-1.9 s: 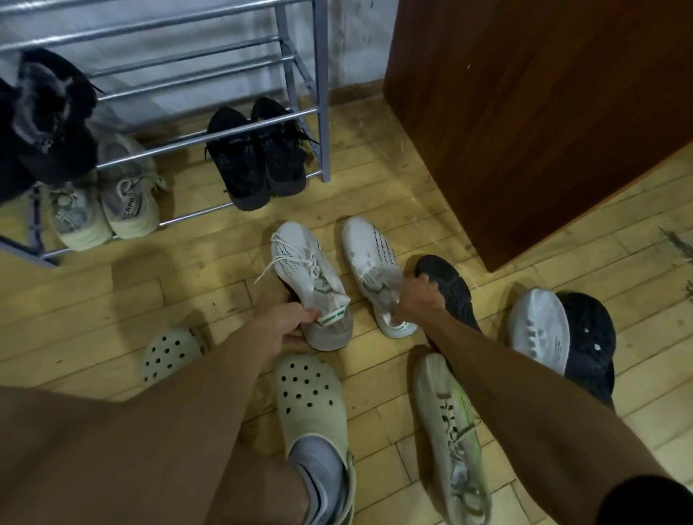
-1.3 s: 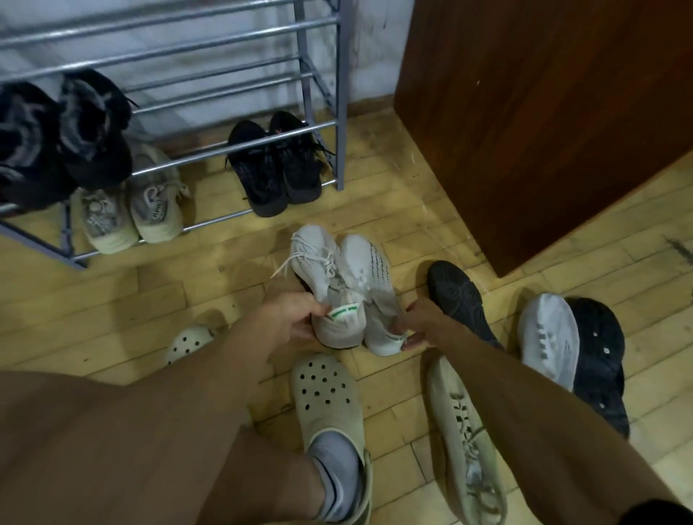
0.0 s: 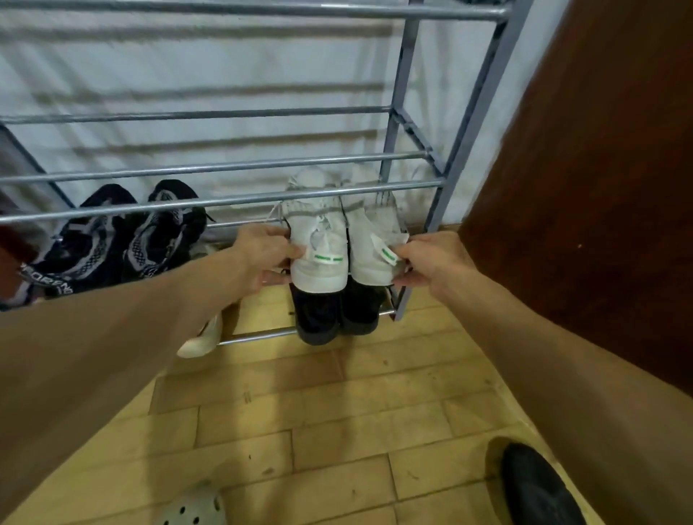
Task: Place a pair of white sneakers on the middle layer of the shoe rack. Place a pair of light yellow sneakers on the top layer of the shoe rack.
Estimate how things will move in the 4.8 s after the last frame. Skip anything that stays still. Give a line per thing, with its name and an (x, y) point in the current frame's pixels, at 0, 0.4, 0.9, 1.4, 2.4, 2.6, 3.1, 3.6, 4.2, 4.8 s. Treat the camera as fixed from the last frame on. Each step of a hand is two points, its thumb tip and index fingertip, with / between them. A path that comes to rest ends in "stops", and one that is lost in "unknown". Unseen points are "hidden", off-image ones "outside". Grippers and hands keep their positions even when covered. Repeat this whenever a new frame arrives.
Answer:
left hand: (307, 255)/(296, 234) (310, 252)/(310, 243) (357, 316)/(358, 314) outside outside outside outside unknown
right hand: (386, 252)/(392, 246) (377, 242)/(383, 241) (450, 333)/(444, 326) outside outside outside outside unknown

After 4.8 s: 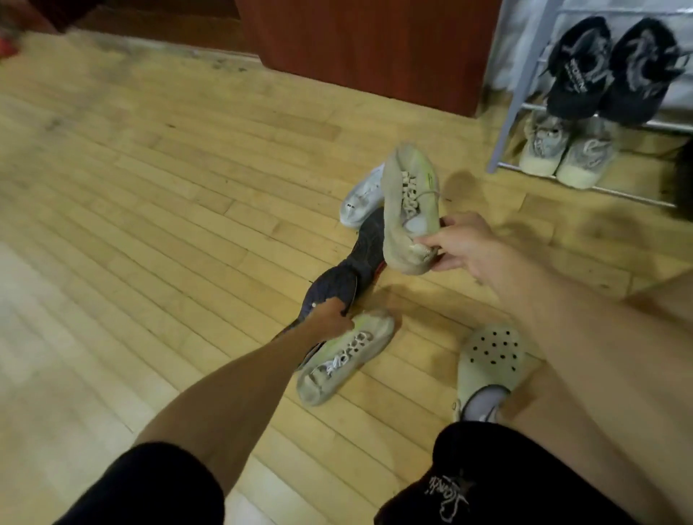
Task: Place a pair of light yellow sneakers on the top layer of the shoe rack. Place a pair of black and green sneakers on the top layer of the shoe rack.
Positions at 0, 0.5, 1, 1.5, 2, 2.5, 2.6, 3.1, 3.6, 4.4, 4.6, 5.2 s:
light yellow sneaker: (410, 208) (418, 258) (417, 250) (402, 245) (457, 192) (673, 98) outside outside outside outside stops
light yellow sneaker: (346, 356) (352, 352) (357, 366) (376, 359) (431, 296) (589, 85) (633, 64) outside outside outside stops
black and green sneaker: (323, 303) (323, 303) (323, 303) (323, 303) (323, 303) (323, 303) (323, 303) (323, 303) (323, 303) (323, 303) (323, 303) (317, 321)
left hand: (351, 327)/(341, 325) (333, 375)/(305, 366) (338, 400)/(333, 390) (387, 393)/(388, 395) (446, 329)/(445, 325) (563, 146)/(553, 146) (600, 119)/(588, 124) outside outside (506, 114)/(503, 122) (410, 204)/(410, 208) (307, 337)/(289, 313)
right hand: (412, 247)/(421, 236) (416, 287)/(418, 277) (416, 286)/(418, 277) (403, 281)/(409, 268) (464, 234)/(483, 216) outside outside outside outside (564, 116)/(574, 131) (451, 207)/(459, 217) (417, 290)/(411, 286)

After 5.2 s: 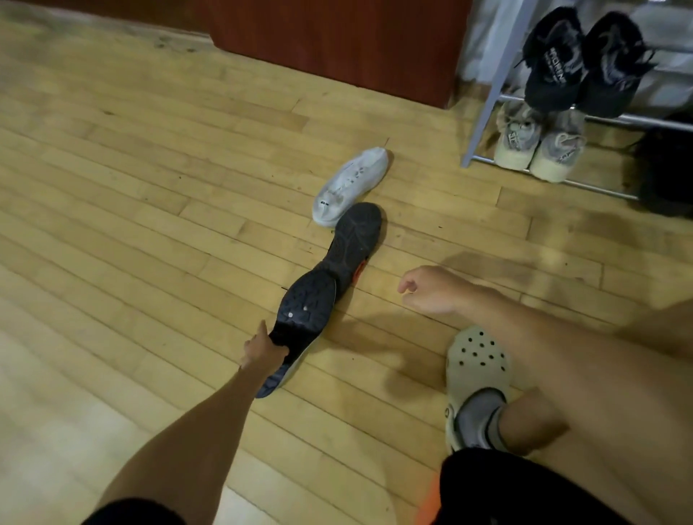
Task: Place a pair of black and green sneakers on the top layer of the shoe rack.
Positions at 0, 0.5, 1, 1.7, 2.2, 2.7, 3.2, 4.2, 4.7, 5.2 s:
black and green sneaker: (295, 330) (347, 363) (359, 366) (371, 353) (510, 55) outside outside outside outside outside
left hand: (285, 350)/(262, 325) (351, 366)/(348, 362) (335, 401)/(318, 403) (365, 389)/(359, 390) (517, 113)/(505, 130) outside outside outside outside outside
right hand: (407, 295)/(399, 290) (400, 310)/(394, 309) (413, 319)/(404, 315) (399, 315)/(390, 307) (549, 127)/(535, 111) outside outside unknown

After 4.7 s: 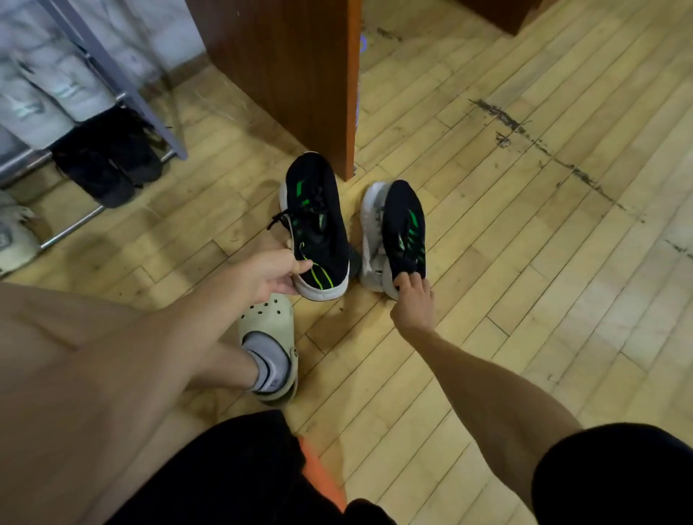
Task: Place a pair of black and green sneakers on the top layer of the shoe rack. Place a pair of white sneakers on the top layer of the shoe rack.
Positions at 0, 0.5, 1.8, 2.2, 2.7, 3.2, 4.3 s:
black and green sneaker: (315, 225) (300, 243) outside outside outside outside outside
black and green sneaker: (404, 236) (411, 244) (52, 126) outside outside outside outside
left hand: (312, 269)/(312, 258) (290, 280)/(288, 273) outside outside outside outside (279, 254)/(287, 250)
right hand: (405, 304)/(398, 283) (401, 287)/(403, 293) (123, 184)/(132, 172) outside outside (16, 14)/(42, 8) (374, 266)/(401, 264)

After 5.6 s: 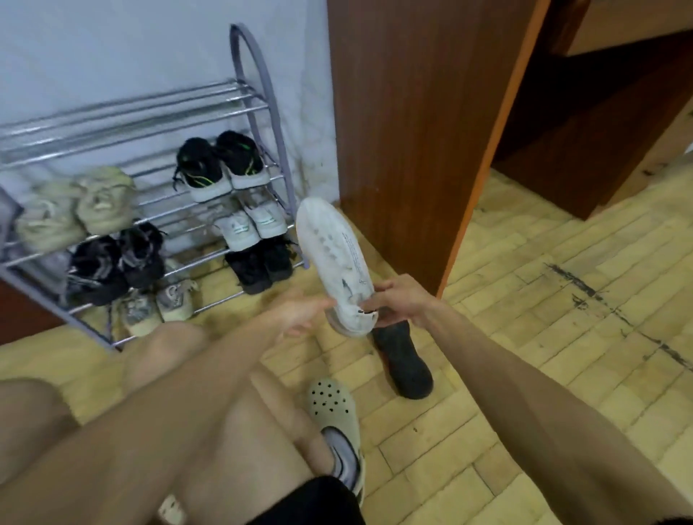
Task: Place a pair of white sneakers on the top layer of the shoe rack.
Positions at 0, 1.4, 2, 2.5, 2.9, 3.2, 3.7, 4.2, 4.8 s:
white sneaker with black heel mark: (337, 265) outside (16, 420) (22, 428) (64, 432) (38, 426) outside outside (51, 120)
white sneaker with black heel mark: outside outside outside outside (28, 482) (17, 476) outside outside outside
left hand: (338, 295)/(318, 296) outside outside outside (28, 517)/outside (24, 496)/(22, 513) outside outside outside
right hand: (359, 308)/(360, 301) outside (36, 445)/(45, 441) (40, 453)/(52, 444) (82, 456)/(102, 441) (58, 441)/(74, 427) outside outside (53, 122)/(75, 128)

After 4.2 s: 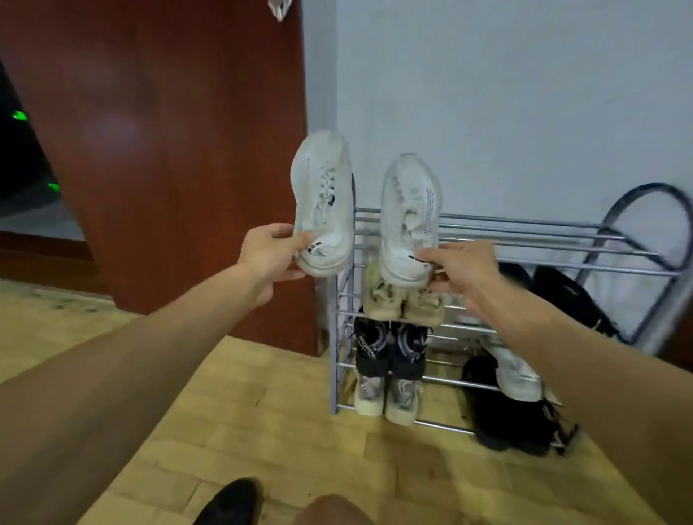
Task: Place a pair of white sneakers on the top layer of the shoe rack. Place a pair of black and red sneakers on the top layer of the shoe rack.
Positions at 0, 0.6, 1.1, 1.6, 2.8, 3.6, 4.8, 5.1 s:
white sneaker with black heel mark: (409, 220) (449, 227) stops
white sneaker with black heel mark: (323, 202) (399, 222) (394, 227) stops
black and red sneaker: (231, 504) (231, 504) (231, 504) (231, 504) outside outside (486, 434) outside
left hand: (315, 234)/(303, 231) (392, 222)/(387, 229) (365, 232)/(358, 235) (236, 395)/(236, 392) outside outside (421, 444)/(430, 422) (669, 479)/(646, 451)
right hand: (412, 257)/(422, 258) (459, 231)/(465, 238) (458, 238)/(452, 233) (272, 418)/(282, 424) outside (277, 516)/(284, 482) (464, 407)/(453, 415) outside

